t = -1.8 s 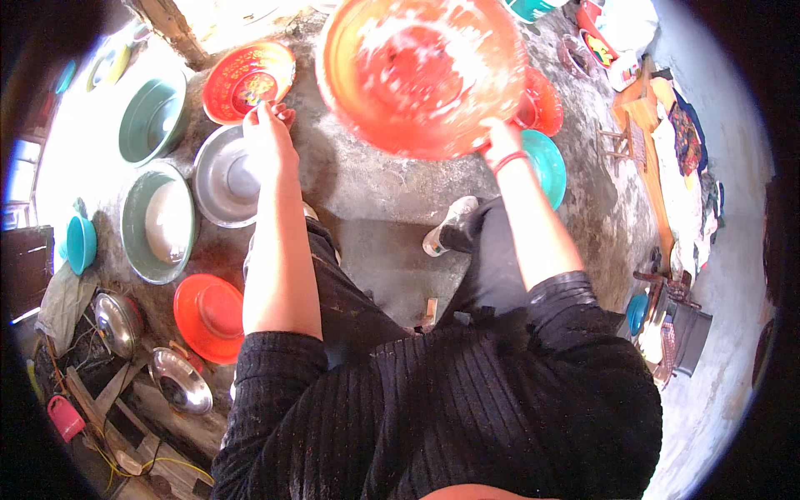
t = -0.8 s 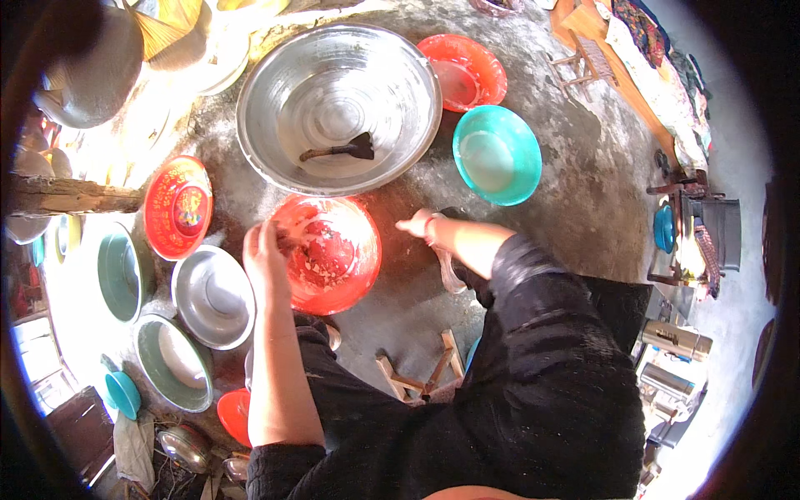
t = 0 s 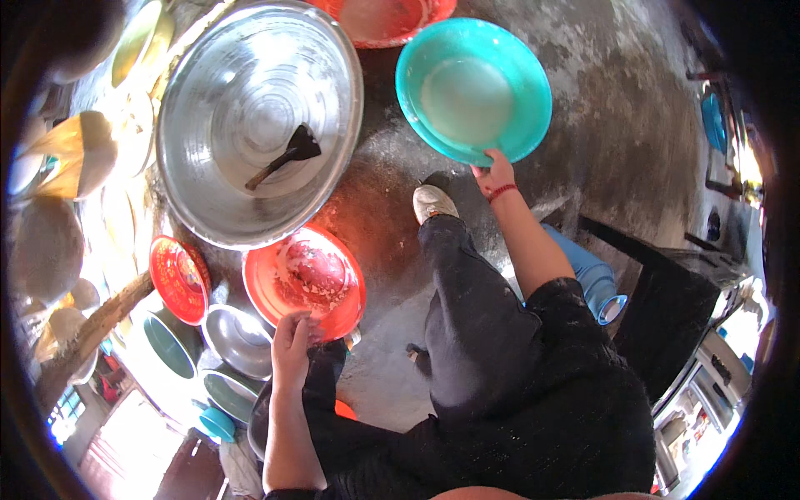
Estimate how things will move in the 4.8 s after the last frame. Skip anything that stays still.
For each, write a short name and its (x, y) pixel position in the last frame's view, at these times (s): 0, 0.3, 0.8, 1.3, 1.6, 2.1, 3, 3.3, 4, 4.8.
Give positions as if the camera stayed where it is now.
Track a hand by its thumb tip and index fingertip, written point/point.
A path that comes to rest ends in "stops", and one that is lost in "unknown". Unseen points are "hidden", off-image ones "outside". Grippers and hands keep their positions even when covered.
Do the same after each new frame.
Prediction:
turquoise plastic basin: (472, 92) (459, 76) (344, 278) (373, 253) (376, 149) (470, 138) (465, 122) stops
left hand: (303, 321)/(308, 314) (303, 309)/(306, 295) (276, 380)/(282, 343) (374, 300)/(384, 299) (367, 264)/(379, 257) (368, 266)/(376, 261) (408, 173)/(399, 177) stops
right hand: (487, 146)/(487, 143) (512, 140)/(508, 132) (536, 239)/(532, 211) (490, 246)/(484, 225) (519, 188)/(511, 168) (555, 150)/(547, 141) (420, 169)/(407, 153) (434, 123)/(423, 106) (423, 162)/(414, 149) (443, 182)/(447, 183)

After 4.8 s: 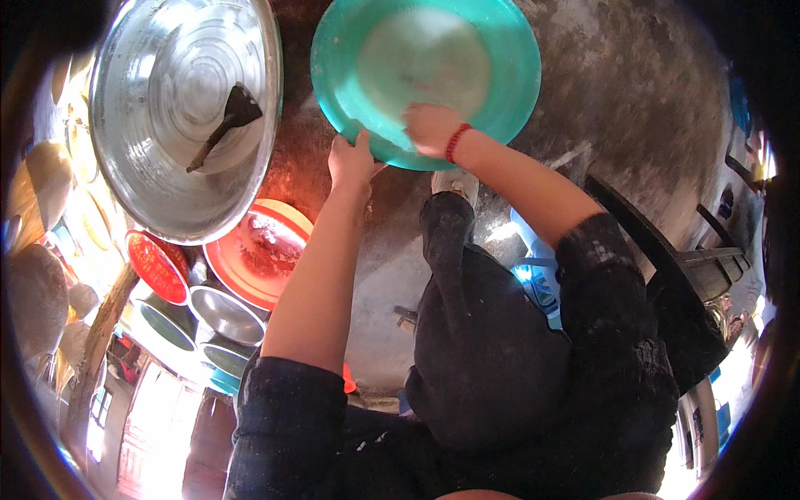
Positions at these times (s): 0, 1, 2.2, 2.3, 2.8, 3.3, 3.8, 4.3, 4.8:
left hand: (364, 128)/(359, 133) (377, 133)/(366, 138) stops
right hand: (415, 132)/(420, 132) (426, 137)/(432, 135) (408, 115)/(406, 111) (372, 87)/(360, 78) (479, 73)/(473, 63) (381, 85)/(372, 77) (472, 81)/(467, 67) (383, 61)/(373, 43) (403, 112)/(385, 83)

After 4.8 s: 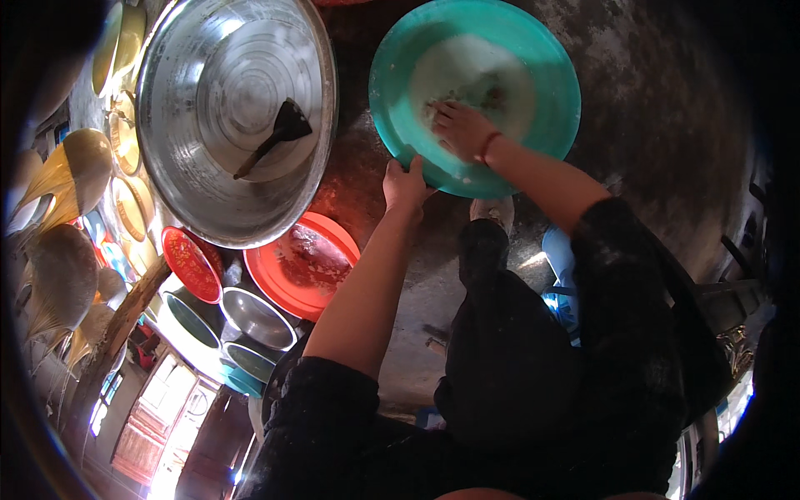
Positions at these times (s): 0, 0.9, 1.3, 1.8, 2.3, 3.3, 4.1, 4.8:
right hand: (446, 139)/(429, 111) (462, 168)/(469, 163) (475, 63)/(467, 49) (495, 142)/(495, 133) (460, 64)/(454, 53) (510, 109)/(513, 108) (440, 50)/(435, 51) (428, 66)/(423, 57)

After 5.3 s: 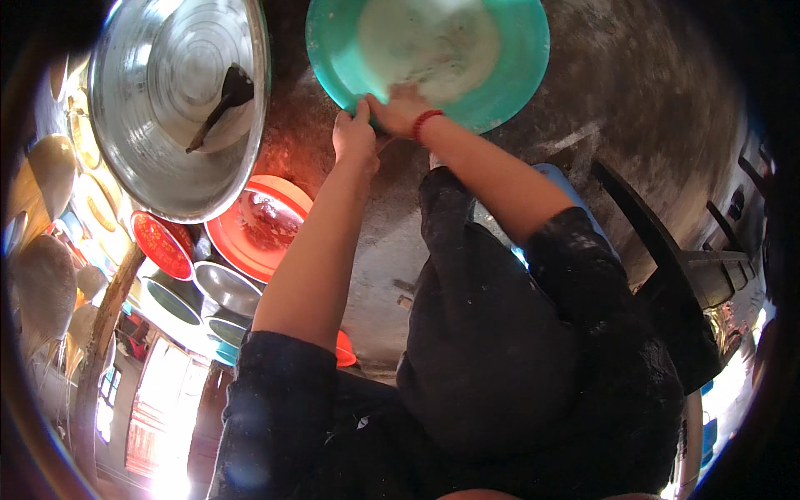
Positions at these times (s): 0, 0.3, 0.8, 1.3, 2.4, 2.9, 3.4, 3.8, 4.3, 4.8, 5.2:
turquoise plastic basin: (428, 40) (429, 44) (430, 54) (425, 57) (431, 62) (440, 59) (446, 53) (437, 52) (443, 53) (455, 64) (468, 65)
left hand: (359, 98)/(365, 102) (345, 94)/(362, 101) (330, 85)/(341, 92) (320, 76)/(329, 87) (349, 94)/(338, 102) (377, 103)/(379, 118) (365, 77)/(366, 91) (348, 72)/(344, 84) (369, 91)/(365, 100) (385, 103)/(384, 108) (390, 94)/(386, 101)
right hand: (368, 99)/(398, 84) (413, 139)/(425, 122) (419, 152)/(423, 130) (374, 149)/(384, 128) (367, 129)/(371, 116) (459, 142)/(460, 131) (496, 125)/(495, 114) (477, 133)/(475, 124) (480, 134)/(478, 124) (417, 159)/(428, 133) (418, 136)/(425, 113)

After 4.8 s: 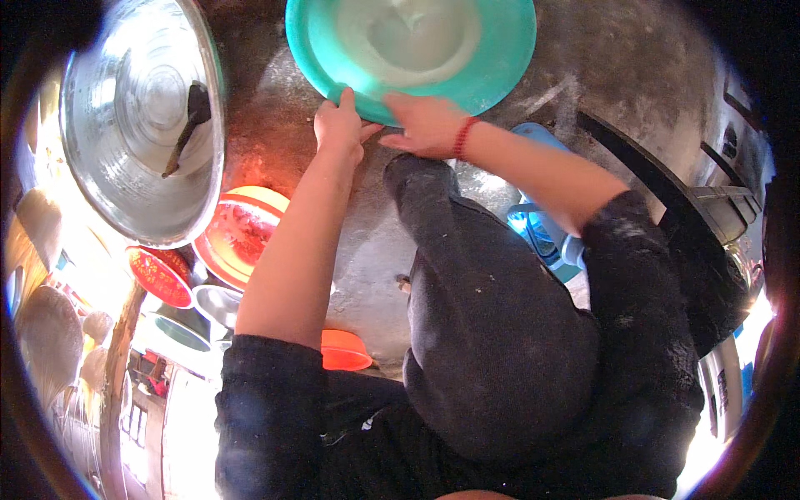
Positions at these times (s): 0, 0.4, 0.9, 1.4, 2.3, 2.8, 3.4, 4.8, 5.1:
turquoise plastic basin: (410, 35) (425, 35) (431, 38) (437, 21) (428, 18) (427, 28) (426, 25) (425, 23) (426, 12)
left hand: (346, 88)/(348, 95) (349, 78)/(349, 87) (351, 77)/(348, 88) (359, 62)/(367, 71) (326, 36)/(337, 51) (334, 56)/(345, 72) (341, 57)/(337, 68) (337, 55)/(335, 67) (346, 51)/(343, 63)
right hand: (388, 138)/(396, 111) (386, 116)/(391, 93) (403, 29)/(388, 3) (372, 76)/(399, 49) (413, 100)/(406, 78) (343, 86)/(343, 46) (459, 10)/outside (374, 71)/(362, 43) (393, 35)/(384, 4)

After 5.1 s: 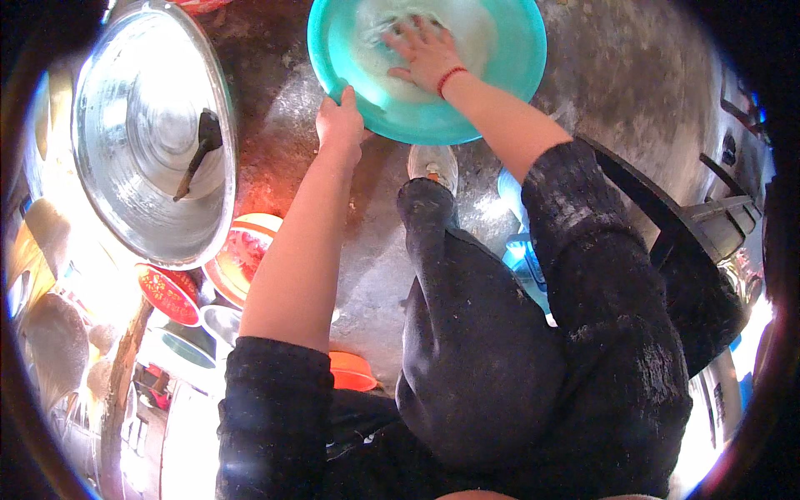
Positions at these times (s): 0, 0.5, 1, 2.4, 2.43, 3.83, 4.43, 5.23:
turquoise plastic basin: (426, 46) (433, 49) (437, 49) (463, 36) (462, 36) (256, 229) (228, 320) (242, 364)
left hand: (351, 87)/(347, 98) (355, 85)/(352, 97) (346, 82)/(337, 96) (313, 339)/(306, 320) (312, 343)/(305, 324) (216, 409)/(213, 397) (204, 417)/(198, 404) (193, 412)/(190, 405)
right hand: (395, 68)/(386, 37) (433, 30)/outside (397, 144)/(403, 105) (532, 80)/(531, 77) (531, 84)/(528, 80) (318, 235)/(315, 205) (260, 334)/(222, 320) (276, 366)/(242, 377)

